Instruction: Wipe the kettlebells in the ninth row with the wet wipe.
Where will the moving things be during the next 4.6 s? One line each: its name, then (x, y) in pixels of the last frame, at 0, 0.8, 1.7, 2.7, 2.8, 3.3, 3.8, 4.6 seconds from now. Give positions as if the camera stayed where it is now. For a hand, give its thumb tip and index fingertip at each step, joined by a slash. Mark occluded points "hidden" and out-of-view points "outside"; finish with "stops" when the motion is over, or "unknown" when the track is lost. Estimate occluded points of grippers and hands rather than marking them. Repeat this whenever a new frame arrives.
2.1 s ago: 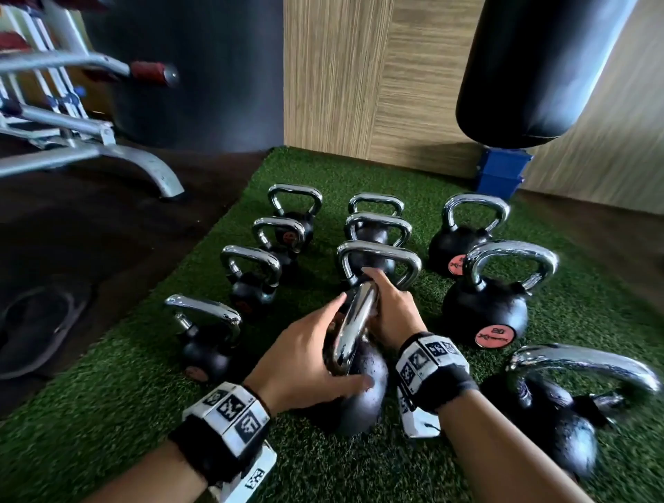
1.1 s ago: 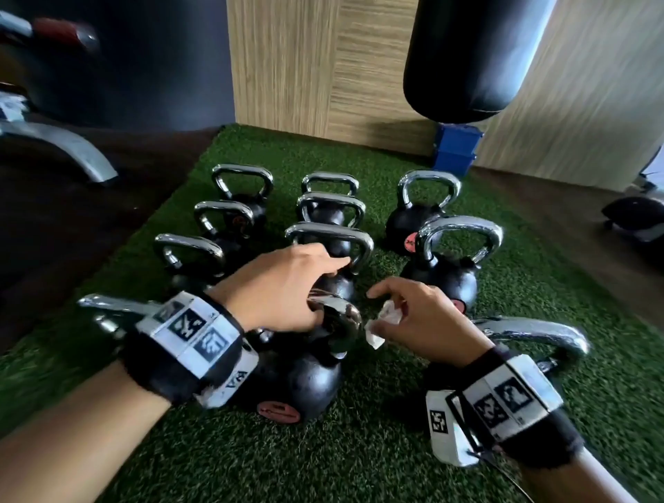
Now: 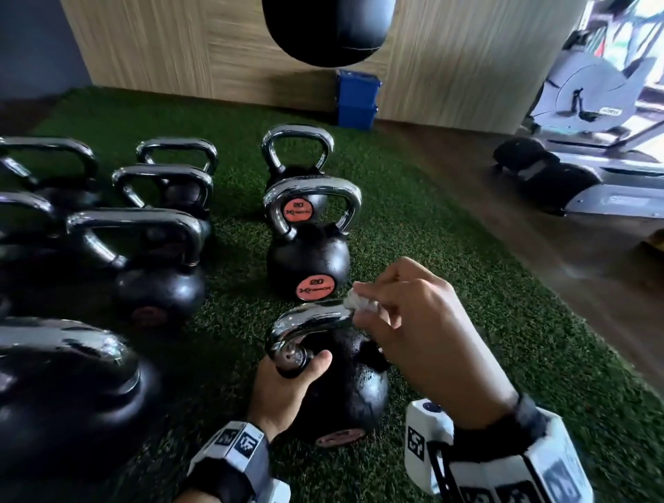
black kettlebell with chrome handle: (334, 375) (343, 376) (345, 384) (340, 373) (339, 374) (334, 372) (333, 372) (337, 377)
crumpled white wet wipe: (360, 303) (420, 324) (363, 379) (329, 314) (319, 313) (272, 333) (270, 359) (326, 300)
left hand: (326, 357)/(320, 345) (324, 355)/(322, 331) (342, 351)/(354, 374) (326, 316)/(333, 292) (313, 315)/(321, 289) (264, 352)/(266, 315) (282, 371)/(270, 346) (330, 310)/(333, 317)
right hand: (356, 310)/(350, 296) (427, 321)/(424, 299) (374, 391)/(380, 373) (361, 349)/(366, 339) (360, 349)/(366, 340) (360, 351)/(367, 341) (356, 353)/(368, 342) (373, 388)/(367, 388)

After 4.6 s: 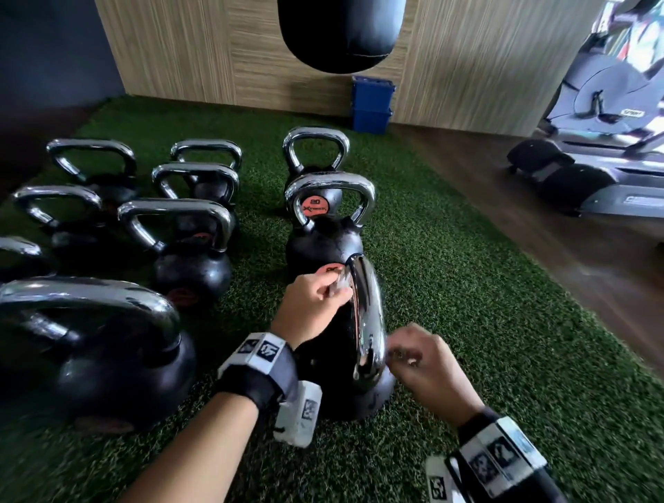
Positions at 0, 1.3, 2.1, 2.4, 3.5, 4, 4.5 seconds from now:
crumpled white wet wipe: (341, 280) (359, 260) (354, 375) (349, 385) (392, 298) (394, 313) (374, 302)
left hand: (345, 288)/(348, 296) (355, 268)/(349, 262) (356, 384)/(358, 356) (352, 386)/(352, 363) (342, 371)/(344, 290) (368, 388)/(358, 315) (352, 379)/(345, 313)
right hand: (383, 358)/(377, 355) (359, 321)/(352, 309) (358, 319)/(353, 307) (359, 322)/(354, 314) (393, 313)/(395, 284) (391, 319)/(399, 293) (372, 296)/(374, 287)

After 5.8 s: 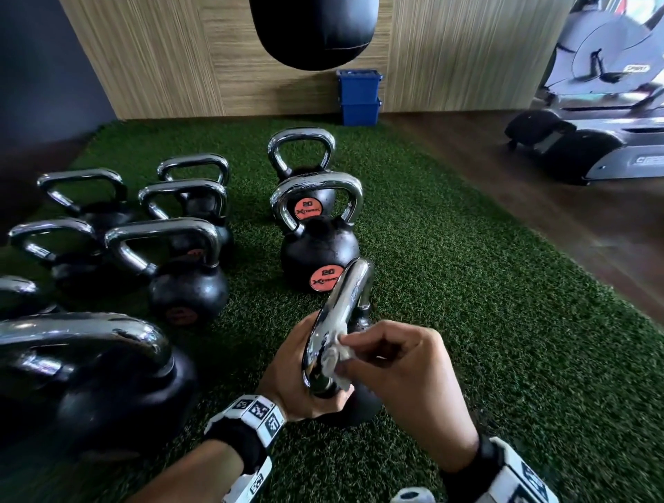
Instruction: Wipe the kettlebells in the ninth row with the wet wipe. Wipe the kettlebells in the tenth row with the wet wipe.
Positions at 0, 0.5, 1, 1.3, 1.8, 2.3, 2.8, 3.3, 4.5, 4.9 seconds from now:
crumpled white wet wipe: (335, 359) (333, 390) (342, 369) (344, 359) (348, 342) (359, 321) (368, 303) (377, 288) (436, 243) (389, 169)
left hand: (347, 406)/(332, 334) (354, 392)/(333, 324) (350, 381)/(334, 316) (350, 382)/(331, 316) (352, 378)/(330, 311) (352, 387)/(329, 316) (354, 383)/(331, 310) (346, 406)/(328, 287) (309, 254)/(315, 244) (245, 217)/(248, 206)
right hand: (336, 373)/(343, 350) (328, 399)/(336, 384) (338, 371)/(329, 359) (333, 367)/(321, 360) (340, 343)/(326, 329) (352, 300)/(362, 294) (360, 289)/(365, 294) (365, 293)/(378, 281) (431, 244)/(438, 227) (384, 172)/(387, 158)

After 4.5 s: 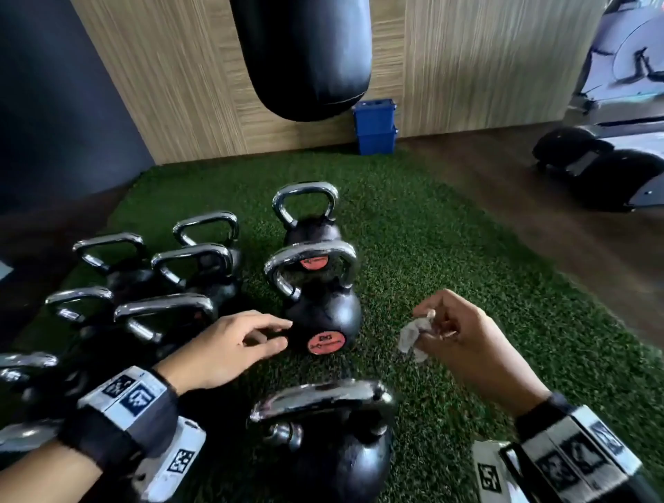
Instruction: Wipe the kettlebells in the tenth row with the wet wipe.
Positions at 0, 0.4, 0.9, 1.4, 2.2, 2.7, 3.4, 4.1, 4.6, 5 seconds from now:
black kettlebell with chrome handle, marked 20: (320, 301) (320, 301) (320, 301) (316, 298) (315, 295) (319, 296) (321, 298) (321, 288) (321, 288) (317, 294)
crumpled white wet wipe: (415, 336) (367, 252) (334, 237) (318, 232) (327, 237) (349, 237) (360, 270) (330, 253) (302, 224) (305, 238)
left hand: (286, 343)/(296, 328) (232, 297)/(237, 282) (299, 309)/(269, 302) (309, 281)/(306, 284) (306, 282)/(303, 279) (309, 283)/(302, 275) (306, 280)/(292, 301) (316, 233)/(328, 237) (291, 219)/(292, 209) (296, 232)/(298, 227)
right hand: (410, 337)/(417, 319) (361, 255)/(364, 241) (327, 236)/(330, 220) (318, 229)/(307, 218) (322, 236)/(320, 235) (341, 238)/(340, 235) (356, 269)/(357, 272) (336, 256)/(337, 243) (357, 252)/(360, 234) (333, 287)/(341, 263)

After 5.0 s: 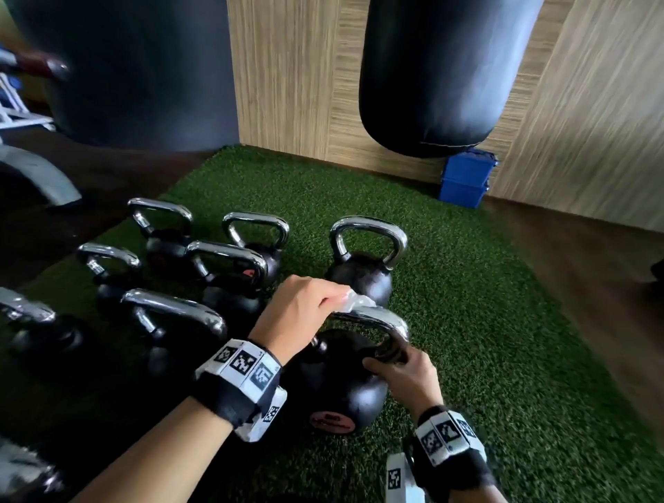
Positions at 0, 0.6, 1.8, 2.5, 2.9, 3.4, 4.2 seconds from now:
crumpled white wet wipe: (354, 302) (302, 307) (341, 311) (353, 283) (355, 298) (333, 350) (327, 316)
left hand: (346, 292)/(350, 285) (287, 307)/(296, 298) (340, 316)/(329, 330) (348, 292)/(355, 286) (348, 299)/(353, 292) (327, 357)/(338, 350) (314, 326)/(325, 317)
right hand: (363, 364)/(383, 334) (362, 365)/(377, 358) (365, 384)/(353, 375) (339, 361)/(357, 328) (339, 361)/(356, 329) (341, 362)/(354, 331) (378, 314)/(376, 290)

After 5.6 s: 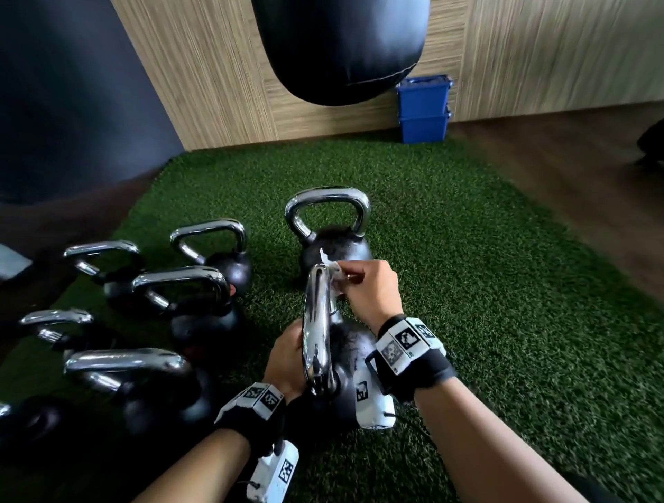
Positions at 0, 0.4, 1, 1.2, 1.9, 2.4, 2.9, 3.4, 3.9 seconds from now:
crumpled white wet wipe: (332, 270) (323, 269) (331, 336) (332, 334) (338, 366) (339, 373) (295, 328) (306, 305) (314, 299)
right hand: (335, 274)/(330, 268) (344, 279)/(327, 266) (329, 336)/(330, 324) (331, 357)/(340, 342) (330, 374)/(326, 365) (335, 362)/(325, 365) (318, 350)/(302, 345) (311, 315)/(319, 306) (330, 290)/(331, 295)

